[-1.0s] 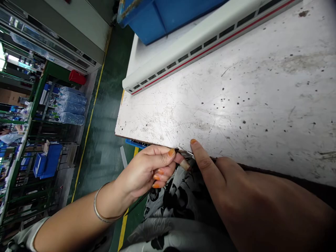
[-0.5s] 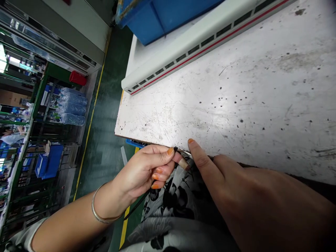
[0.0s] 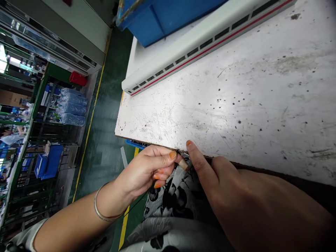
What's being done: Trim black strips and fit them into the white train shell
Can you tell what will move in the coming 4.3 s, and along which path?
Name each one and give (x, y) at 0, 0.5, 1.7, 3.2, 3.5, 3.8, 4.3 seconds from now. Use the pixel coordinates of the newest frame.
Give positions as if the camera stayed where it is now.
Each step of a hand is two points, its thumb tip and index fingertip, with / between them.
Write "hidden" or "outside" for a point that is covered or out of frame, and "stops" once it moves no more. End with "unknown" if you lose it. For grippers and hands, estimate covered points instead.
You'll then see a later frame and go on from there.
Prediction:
black strip: (136, 202) hidden outside (130, 219) (135, 209) (169, 152) (169, 149)
metal craft knife: (186, 155) (191, 157) (192, 160) (197, 160) (192, 157) (183, 154) (177, 154)
left hand: (179, 155)/(182, 170) (168, 165)/(182, 167) (149, 174)/(173, 179) (165, 169)/(181, 179) (170, 156)/(181, 169) (169, 152)/(178, 163) (170, 150)/(159, 168)
right hand: (217, 180)/(191, 145) (234, 185)/(192, 145) (236, 186)/(190, 147) (244, 190)/(197, 148) (233, 188)/(190, 146) (213, 179)/(187, 143) (188, 185)/(183, 143)

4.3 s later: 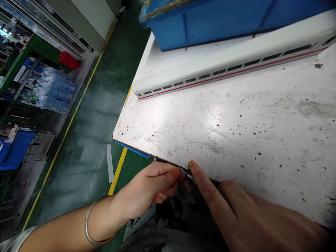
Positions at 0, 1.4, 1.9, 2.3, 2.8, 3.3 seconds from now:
right hand: (202, 217)/(200, 167) (214, 196)/(200, 163) unknown

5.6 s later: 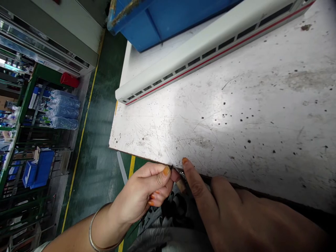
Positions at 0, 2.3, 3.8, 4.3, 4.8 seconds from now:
metal craft knife: (182, 174) (182, 173) (285, 71) outside outside
right hand: (214, 192)/(193, 168) (221, 199)/(189, 163) unknown

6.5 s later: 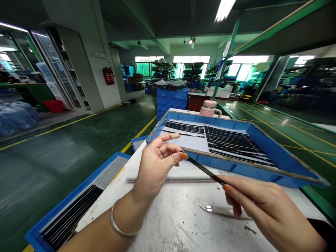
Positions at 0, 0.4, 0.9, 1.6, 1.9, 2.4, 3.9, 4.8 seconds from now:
white train shell: (185, 176) (185, 176) (185, 176) (185, 176) (185, 176) (185, 176) (173, 196) (174, 197)
black strip: (220, 181) (223, 186) (225, 185) (226, 189) (227, 190) (226, 183) (168, 196) (168, 199)
left hand: (189, 151)/(179, 136) (196, 163)/(192, 149) (201, 168)/(192, 158) (201, 169)/(192, 162) (201, 170)/(193, 162) (195, 165)/(188, 161) (134, 187)/(145, 181) (141, 195)/(146, 186)
right hand: (227, 188)/(211, 182) (230, 190)/(218, 199) (236, 191)/(223, 197) (236, 195)/(223, 199) (237, 196)/(229, 211) (229, 189)/(215, 177) (192, 197)/(176, 191) (195, 201)/(176, 194)

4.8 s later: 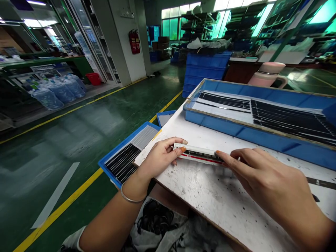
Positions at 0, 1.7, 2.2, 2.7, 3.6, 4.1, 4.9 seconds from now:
white train shell: (215, 157) (269, 149) (261, 149) (224, 146) (278, 130) (267, 132) (264, 133)
black strip: (211, 156) (249, 149) (244, 149) (226, 146) (268, 131) (261, 132) (260, 133)
right hand: (242, 163)/(221, 153) outside/(315, 138) (335, 140)/(306, 140) (331, 143)/(300, 143) outside/(335, 137) (331, 139)/outside (333, 139)/outside

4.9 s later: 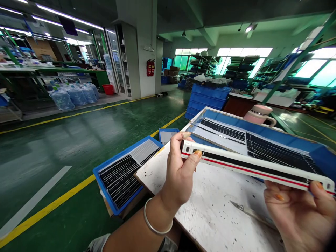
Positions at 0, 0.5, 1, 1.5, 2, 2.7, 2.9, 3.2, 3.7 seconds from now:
white train shell: (247, 165) (252, 167) (286, 155) (278, 156) (272, 157) (272, 156) (272, 156) (265, 153) (251, 147)
black strip: (247, 165) (252, 173) (284, 161) (276, 158) (270, 159) (272, 160) (272, 160) (265, 156) (251, 149)
left hand: (197, 150)/(191, 138) (200, 156)/(193, 142) (224, 135)/(204, 117) (222, 131)/(206, 120) (220, 135)/(204, 123) (219, 135)/(205, 123) (220, 135)/(205, 124) (217, 133)/(205, 123) (214, 133)/(203, 124)

